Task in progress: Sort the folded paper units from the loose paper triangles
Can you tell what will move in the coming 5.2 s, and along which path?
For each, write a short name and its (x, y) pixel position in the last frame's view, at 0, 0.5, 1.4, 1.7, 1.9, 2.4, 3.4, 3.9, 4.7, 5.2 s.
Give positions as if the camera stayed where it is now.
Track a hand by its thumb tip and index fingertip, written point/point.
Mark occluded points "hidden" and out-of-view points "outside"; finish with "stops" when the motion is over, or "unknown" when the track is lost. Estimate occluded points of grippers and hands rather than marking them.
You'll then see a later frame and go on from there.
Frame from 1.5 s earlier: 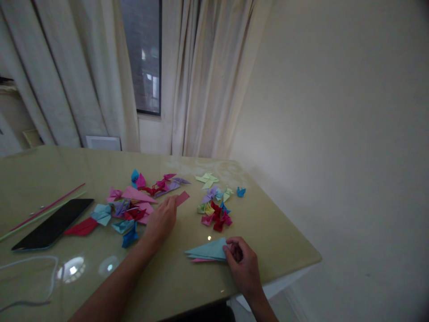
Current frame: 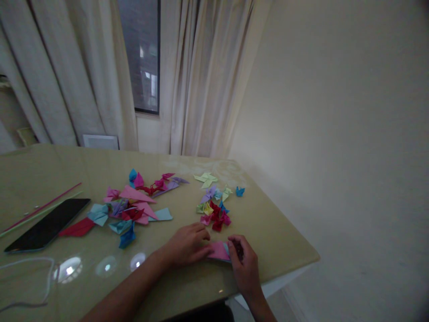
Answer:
light blue paper triangle: (162, 215) (159, 213) (156, 210) hidden hidden hidden (222, 241) (213, 251) (210, 249) (208, 248)
pink paper triangle: (145, 209) (145, 209) (145, 209) (145, 209) (145, 209) (145, 209) (145, 209) (145, 209) (145, 209) (158, 203)
left hand: (211, 247)/(209, 243) (165, 217)/(171, 217) (172, 217)/(180, 215) (178, 209)/(182, 209) (189, 213)/(192, 213) (211, 243)/(215, 232) (213, 251)/(219, 235) (207, 261)/(208, 247) (197, 225)/(191, 228) (154, 207)/(157, 205)
right hand: (229, 241)/(227, 242) (228, 241)/(227, 242) (227, 241)/(226, 242) (228, 241)/(227, 242) (230, 242)/(228, 242) (213, 247)/(212, 238) (235, 239)/(232, 246) (222, 242)/(228, 257) (213, 252)/(215, 242) (215, 251)/(216, 243)

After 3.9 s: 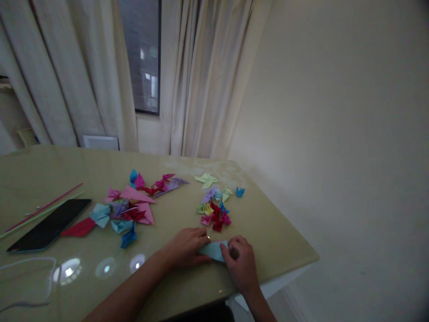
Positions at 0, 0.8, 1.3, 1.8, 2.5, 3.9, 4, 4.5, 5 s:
pink paper triangle: (146, 211) (146, 211) (159, 204) (170, 198) (219, 247) (218, 249) (216, 248) (209, 249) (211, 249)
left hand: (208, 261)/(208, 247) (197, 225)/(192, 228) (155, 207)/(158, 206) (166, 203)/(172, 196) (216, 254)/(220, 240) (213, 261)/(212, 245) (211, 257)/(211, 244) (156, 207)/(152, 202) (171, 207)/(178, 198)
right hand: (222, 242)/(229, 257) (214, 252)/(215, 242) (215, 251)/(216, 243) (215, 250)/(217, 242) (224, 250)/(219, 250) (226, 240)/(228, 246) (224, 242)/(226, 239) (220, 245)/(218, 243) (222, 244)/(220, 242)

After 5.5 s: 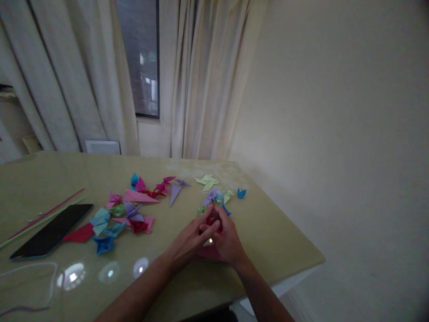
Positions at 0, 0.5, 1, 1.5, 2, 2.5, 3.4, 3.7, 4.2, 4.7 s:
pink paper triangle: (138, 197) (135, 195) (143, 198) (160, 215) (193, 214) (222, 217) (210, 249) (210, 237) stops
purple paper triangle: (175, 192) (175, 192) (175, 192) (175, 192) (175, 192) (175, 192) (183, 209) (181, 198) (201, 211) (215, 235)
small red origami piece: (212, 217) (208, 195) (216, 194) (214, 201) (214, 205) (215, 210) (215, 210) (215, 210) hidden hidden
left hand: (206, 237)/(219, 227) (162, 205)/(159, 191) (152, 205)/(149, 192) (159, 213)/(161, 213) (187, 214)/(187, 215) (176, 213)/(177, 201) (172, 215)/(173, 214) (174, 208)/(177, 207) (189, 217)/(187, 225) (147, 210)/(144, 206)
right hand: (202, 226)/(205, 210) (210, 194)/(210, 193) (220, 193)/(219, 192) (216, 197)/(215, 197) (195, 217)/(192, 208) (234, 197)/(235, 200) (203, 224)/(203, 225) (194, 246)/(193, 247) (194, 216)/(199, 204) (218, 223)/(221, 217)

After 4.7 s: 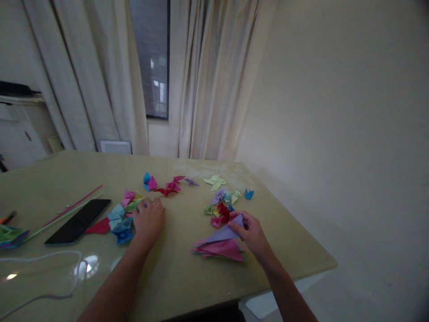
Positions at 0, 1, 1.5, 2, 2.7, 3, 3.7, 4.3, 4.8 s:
purple paper triangle: (225, 233) (210, 245) stops
purple origami crane: (144, 205) (188, 204) (237, 185) (248, 199) (249, 202) stops
dark red origami piece: (152, 223) (152, 223) (166, 219) (178, 215) (221, 203) (223, 207) (222, 209) (222, 209) hidden
red origami crane: (165, 191) (165, 191) (165, 191) (165, 191) (165, 191) (169, 190) (227, 197) (237, 199) (238, 194)
magenta origami piece: (172, 186) (172, 186) (172, 186) (172, 186) (172, 186) (172, 186) (172, 186) (176, 184) (213, 205)
left hand: (159, 207)/(156, 203) (195, 208)/(188, 186) (174, 205)/(171, 196) (182, 204)/(181, 201) (182, 204)/(182, 197) (172, 195)/(167, 189) (192, 202)/(196, 193) (182, 195)/(179, 190) (204, 209)/(208, 209)
right hand: (228, 222)/(230, 216) (204, 226)/(203, 213) (239, 182)/(241, 178) (249, 194)/(250, 198) (217, 203)/(215, 202) (222, 199)/(220, 201) (228, 193)/(225, 192) (239, 194)/(237, 191) (212, 207)/(207, 204)

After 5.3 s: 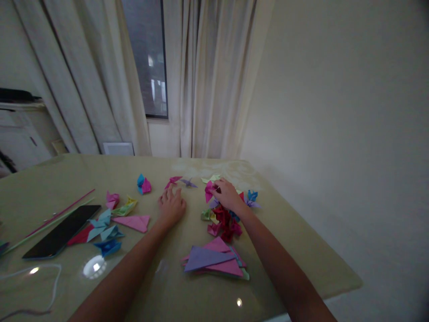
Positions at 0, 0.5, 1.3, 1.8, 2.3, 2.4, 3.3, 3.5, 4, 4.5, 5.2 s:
magenta origami piece: (210, 191) (205, 199) stops
magenta origami crane: (173, 182) (177, 182) (208, 178) (212, 189) (212, 188) hidden hidden hidden hidden hidden hidden
small purple origami crane: (188, 183) (188, 183) (188, 183) (194, 184) (203, 183) (195, 193) (198, 208) stops
magenta origami piece: (146, 186) (146, 186) (146, 186) (146, 186) (146, 186) (146, 186) (196, 176) (200, 178) (209, 183) (199, 190) (199, 190)
blue origami crane: (141, 182) (141, 182) (141, 182) (141, 182) (141, 182) (141, 182) hidden hidden (176, 188) (193, 172) (187, 206)
left hand: (181, 199)/(179, 188) (179, 189)/(179, 189) (198, 163)/(199, 173) (195, 185)/(194, 182) (197, 172)/(199, 176) (174, 174)/(172, 173) (196, 166)/(198, 165) (196, 162)/(200, 163) (174, 192)/(176, 188) (196, 179)/(192, 173) unknown
right hand: (212, 190)/(212, 192) (206, 191)/(206, 186) (210, 174)/(210, 176) (213, 189)/(212, 190) (204, 178)/(203, 179) (198, 187)/(197, 188) (195, 181)/(197, 172) (199, 177)/(200, 172) (209, 183)/(206, 182) (200, 173)/(201, 170) (192, 203)/(188, 200)

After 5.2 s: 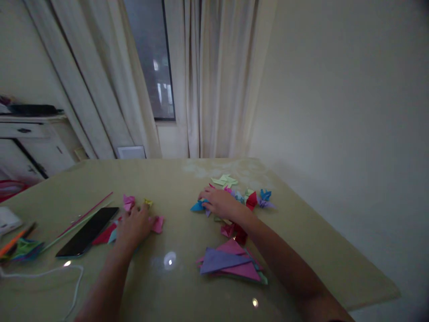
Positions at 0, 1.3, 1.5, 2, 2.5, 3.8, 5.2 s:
pink paper triangle: (157, 224) (157, 224) (157, 224) (170, 221) (181, 218) (221, 214) (238, 208)
green origami crane: hidden (201, 221) (207, 226) (217, 220) stops
right hand: (203, 203)/(200, 201) (220, 212)/(216, 209) (209, 231)/(207, 223) (222, 220)/(222, 221) (221, 215)/(219, 216) (229, 206)/(231, 203) (241, 196)/(244, 199)

